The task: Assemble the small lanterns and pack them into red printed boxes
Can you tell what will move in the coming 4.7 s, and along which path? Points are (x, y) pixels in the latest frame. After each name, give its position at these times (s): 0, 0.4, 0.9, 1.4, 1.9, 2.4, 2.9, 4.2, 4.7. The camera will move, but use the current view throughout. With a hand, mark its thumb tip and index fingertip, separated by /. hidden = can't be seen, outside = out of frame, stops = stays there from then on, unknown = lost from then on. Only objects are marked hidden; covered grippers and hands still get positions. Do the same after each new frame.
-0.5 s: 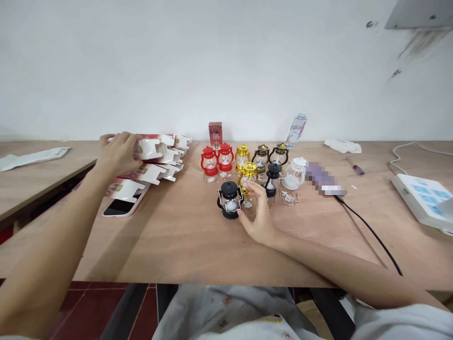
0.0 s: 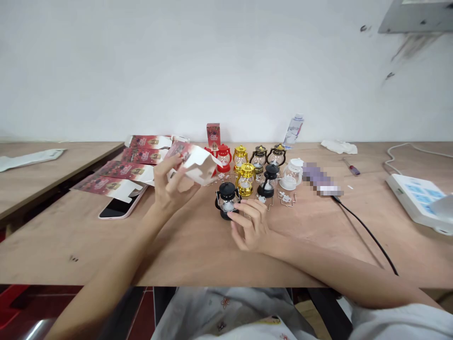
red printed box: (191, 161) (194, 174) (196, 183) (198, 186) (197, 189) (195, 185) (187, 186) (196, 193) (195, 193)
left hand: (197, 181)/(185, 173) (206, 198)/(190, 183) (204, 201)/(193, 193) (214, 211)/(200, 202) (209, 211)/(211, 213) (206, 202)/(206, 201) (207, 209)/(200, 200) (216, 214)/(212, 207) (213, 209)/(217, 214)
right hand: (235, 225)/(224, 217) (235, 223)/(222, 214) (234, 221)/(224, 211) (235, 221)/(224, 211) (237, 218)/(226, 213) (234, 221)/(224, 218) (234, 224)/(223, 212) (234, 223)/(228, 206) (234, 223)/(230, 207)

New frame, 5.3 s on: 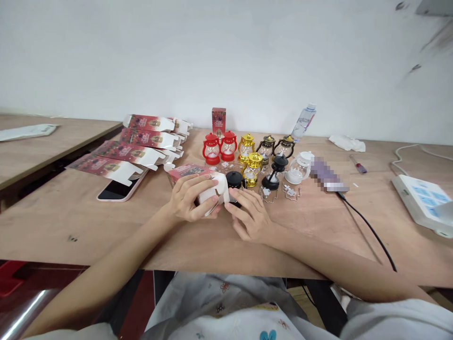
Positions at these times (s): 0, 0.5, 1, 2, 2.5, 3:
red printed box: (198, 184) (207, 191) (211, 193) (214, 198) (210, 199) (209, 199)
left hand: (221, 207)/(214, 202) (226, 219)/(225, 223) (229, 221)/(234, 212) (227, 227)/(224, 210) (228, 228)/(230, 208) (227, 226)/(231, 209)
right hand: (237, 216)/(225, 204) (237, 225)/(228, 212) (237, 219)/(236, 214) (248, 220)/(235, 210) (234, 218)/(235, 215) (232, 220)/(241, 221)

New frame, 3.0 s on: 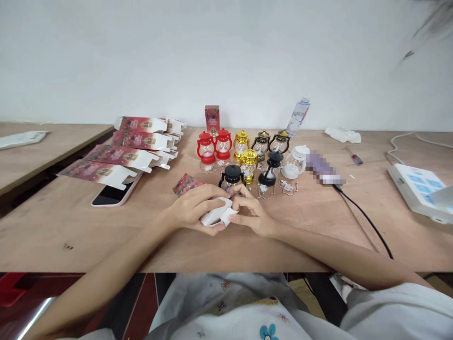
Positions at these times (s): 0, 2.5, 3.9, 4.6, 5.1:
black mini lantern: (232, 179) (232, 179) (232, 179) (230, 189) (205, 202)
red printed box: (204, 199) (203, 191) hidden (202, 172) (197, 182)
left hand: (225, 225)/(227, 208) (213, 239)/(176, 200) unknown
right hand: (228, 219)/(238, 219) (221, 247)/(214, 252) (228, 204)/(225, 184) (230, 203)/(228, 203) (220, 219)/(227, 211)

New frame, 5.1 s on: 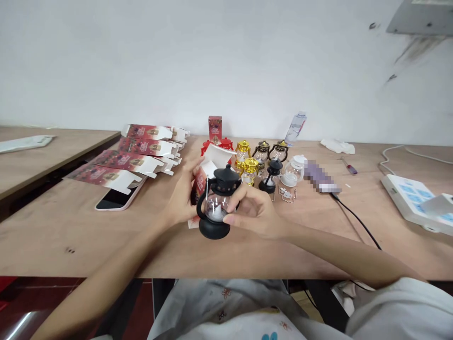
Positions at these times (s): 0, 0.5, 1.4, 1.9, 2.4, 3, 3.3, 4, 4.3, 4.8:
black mini lantern: hidden (222, 169) (231, 164) (229, 164) (223, 172) (224, 189) (224, 191) (223, 193) (225, 194) (226, 197)
red printed box: (203, 187) (206, 198) (212, 198) (216, 200) (215, 200) (214, 202) (213, 203) (220, 203) (225, 202) (227, 204)
left hand: (217, 205)/(206, 160) (212, 203)/(205, 164) (215, 204)/(213, 166) (222, 206)/(212, 165) (221, 208)/(207, 172) (222, 214)/(212, 177) (221, 217)/(205, 178) (226, 214)/(208, 178) (226, 215)/(202, 174) (224, 216)/(217, 177)
right hand: (225, 222)/(232, 214) (235, 171)/(241, 167) (231, 176)/(231, 179) (227, 177)/(231, 174) (223, 183)/(224, 163) (223, 195)/(218, 184) (222, 199)/(216, 189) (228, 190)/(220, 190) (251, 172)/(235, 170) (224, 187)/(220, 165)

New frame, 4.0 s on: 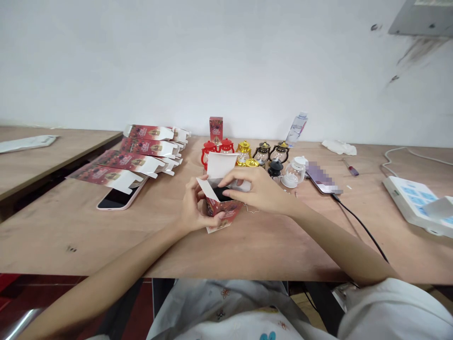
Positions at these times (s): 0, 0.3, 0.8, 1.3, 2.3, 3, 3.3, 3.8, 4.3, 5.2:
black mini lantern: (222, 194) (224, 195) (225, 198) (233, 202) hidden hidden hidden hidden hidden hidden
red printed box: (220, 204) (225, 203) (226, 205) (231, 205) (226, 208) (226, 211) (226, 211) (226, 209) (227, 210) (244, 151)
left hand: (225, 215)/(208, 178) (226, 215)/(202, 175) (224, 217)/(216, 177) (225, 221)/(231, 189) (224, 217)/(213, 184) (225, 218)/(219, 180) (225, 219)/(218, 180) (229, 222)/(217, 176) (227, 222)/(223, 180) (227, 203)/(218, 175)
right hand: (228, 191)/(220, 191) (251, 173)/(235, 171) (224, 187)/(220, 166) (233, 163)/(232, 171) (232, 198)/(208, 183) (240, 195)/(212, 190) (236, 195)/(213, 191) (234, 194)/(213, 190) (236, 200)/(215, 198) (251, 162)/(251, 125)

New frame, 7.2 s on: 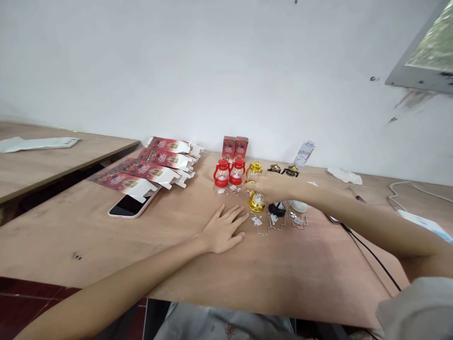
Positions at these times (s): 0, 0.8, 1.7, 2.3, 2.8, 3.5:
gold mini lantern: (258, 197) (250, 204) (221, 197) (221, 195) (217, 192) (217, 194)
right hand: (262, 196)/(245, 190) (246, 208)/(245, 191) (231, 226)/(234, 207) (213, 217)/(217, 209) (258, 222)/(255, 210) (255, 224)/(248, 218)

